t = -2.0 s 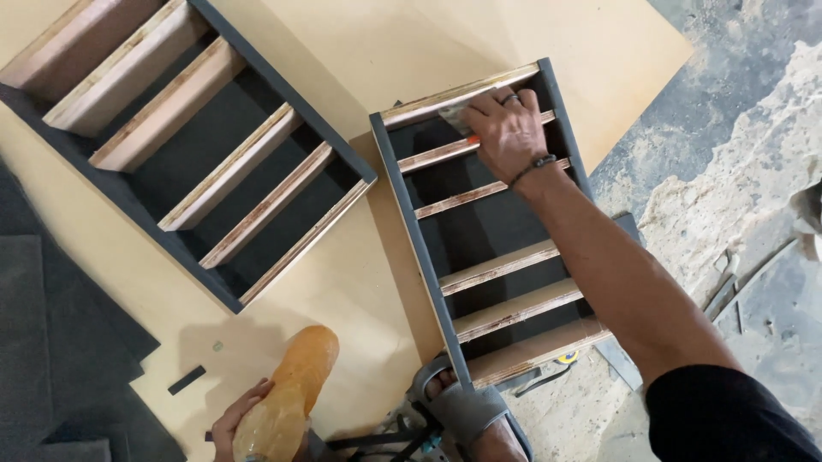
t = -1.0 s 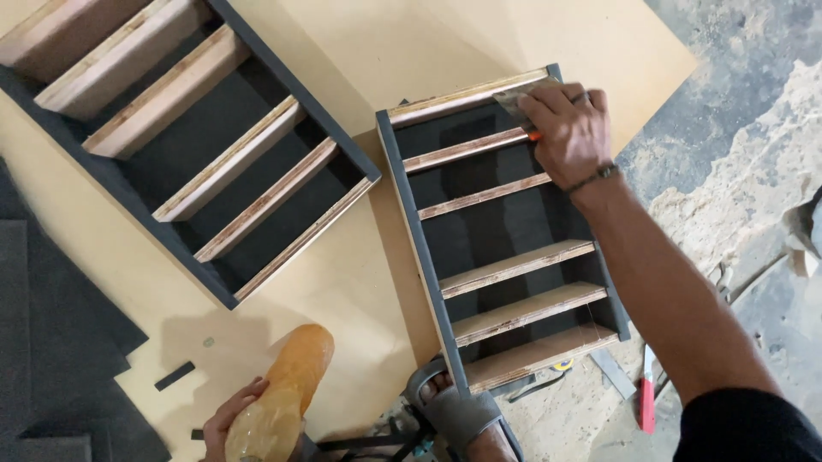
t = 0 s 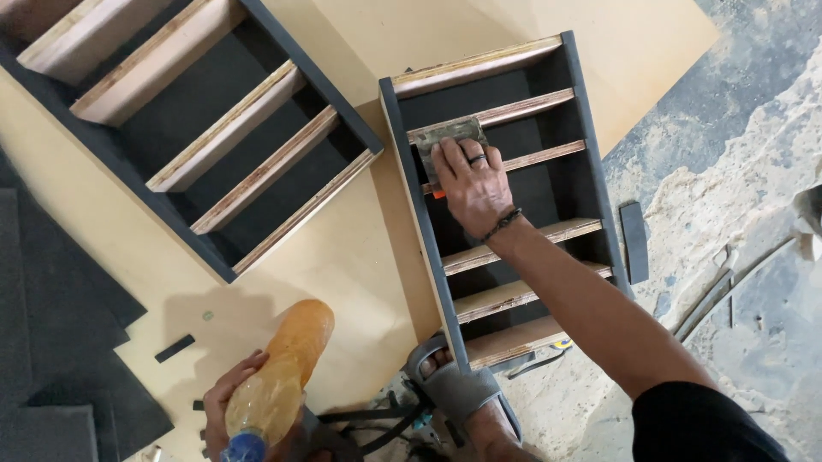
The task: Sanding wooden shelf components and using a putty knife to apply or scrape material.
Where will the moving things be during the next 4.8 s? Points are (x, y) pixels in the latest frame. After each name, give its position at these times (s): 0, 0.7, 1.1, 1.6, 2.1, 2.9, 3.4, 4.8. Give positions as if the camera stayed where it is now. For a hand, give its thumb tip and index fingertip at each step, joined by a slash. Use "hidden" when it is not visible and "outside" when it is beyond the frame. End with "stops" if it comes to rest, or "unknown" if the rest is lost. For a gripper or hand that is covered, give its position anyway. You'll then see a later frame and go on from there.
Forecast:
metal putty scraper with orange grip: (450, 146) (458, 141) (515, 130) (513, 186) (523, 183) (466, 201) (469, 218) (474, 204)
right hand: (449, 168)/(437, 149) (458, 161)/(448, 145) (516, 150)/(503, 130) (513, 202)/(504, 184) (521, 205)/(508, 185) (461, 224)/(450, 204) (466, 231)/(452, 211) (476, 218)/(458, 201)

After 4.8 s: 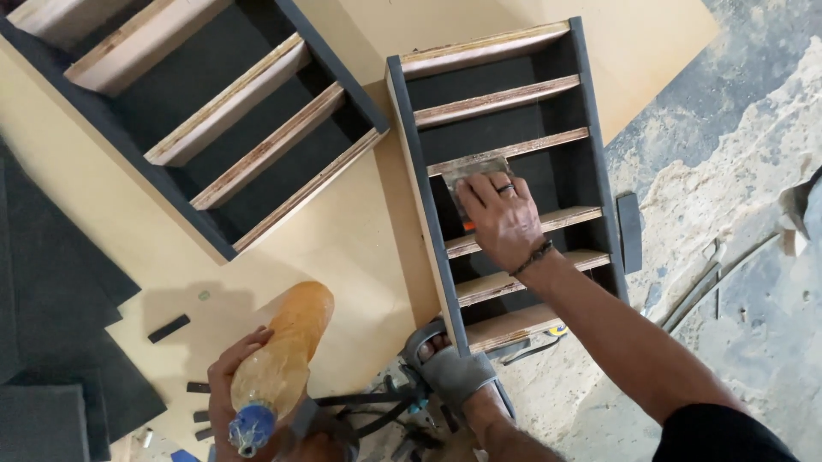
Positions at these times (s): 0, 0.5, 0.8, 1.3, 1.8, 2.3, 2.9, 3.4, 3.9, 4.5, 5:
metal putty scraper with orange grip: (477, 184) (525, 231) (531, 252) (537, 246) (480, 374) (442, 380) (466, 381) (681, 345) (564, 356) (546, 341) (551, 343)
plastic bottle of amber glue with blue cap: (280, 359) (284, 356) (286, 354) (293, 425) outside outside outside (330, 387) (252, 387) stops
left hand: (309, 384)/(252, 343) (315, 378)/(252, 335) (315, 362)/(259, 327) outside/(259, 370) outside/(340, 410) outside/(317, 457) outside/(329, 443) (335, 438)/(305, 370) (273, 413)/(220, 372) (269, 422)/(218, 383) (272, 423)/(228, 382)
right hand: (478, 197)/(461, 180) (522, 249)/(510, 229) (529, 275)/(516, 253) (532, 263)/(518, 247) (483, 377)/(476, 351) (442, 379)/(445, 373) (470, 381)/(466, 364) (684, 373)/(693, 328) (560, 365)/(546, 356) (544, 369)/(531, 345) (549, 367)/(537, 347)

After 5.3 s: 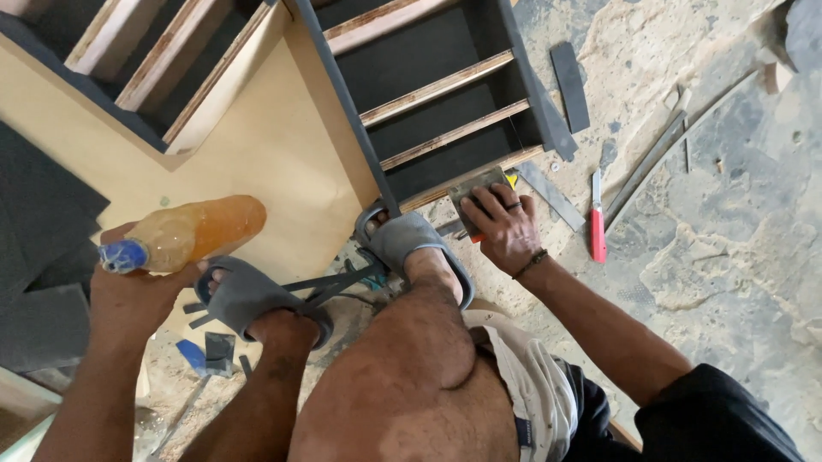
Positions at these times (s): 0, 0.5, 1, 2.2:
metal putty scraper with orange grip: (482, 198) (510, 182) (503, 184) (512, 195)
right hand: (486, 226)/(465, 202) (509, 211)/(497, 186) (503, 213)/(489, 188) (515, 220)/(497, 196)

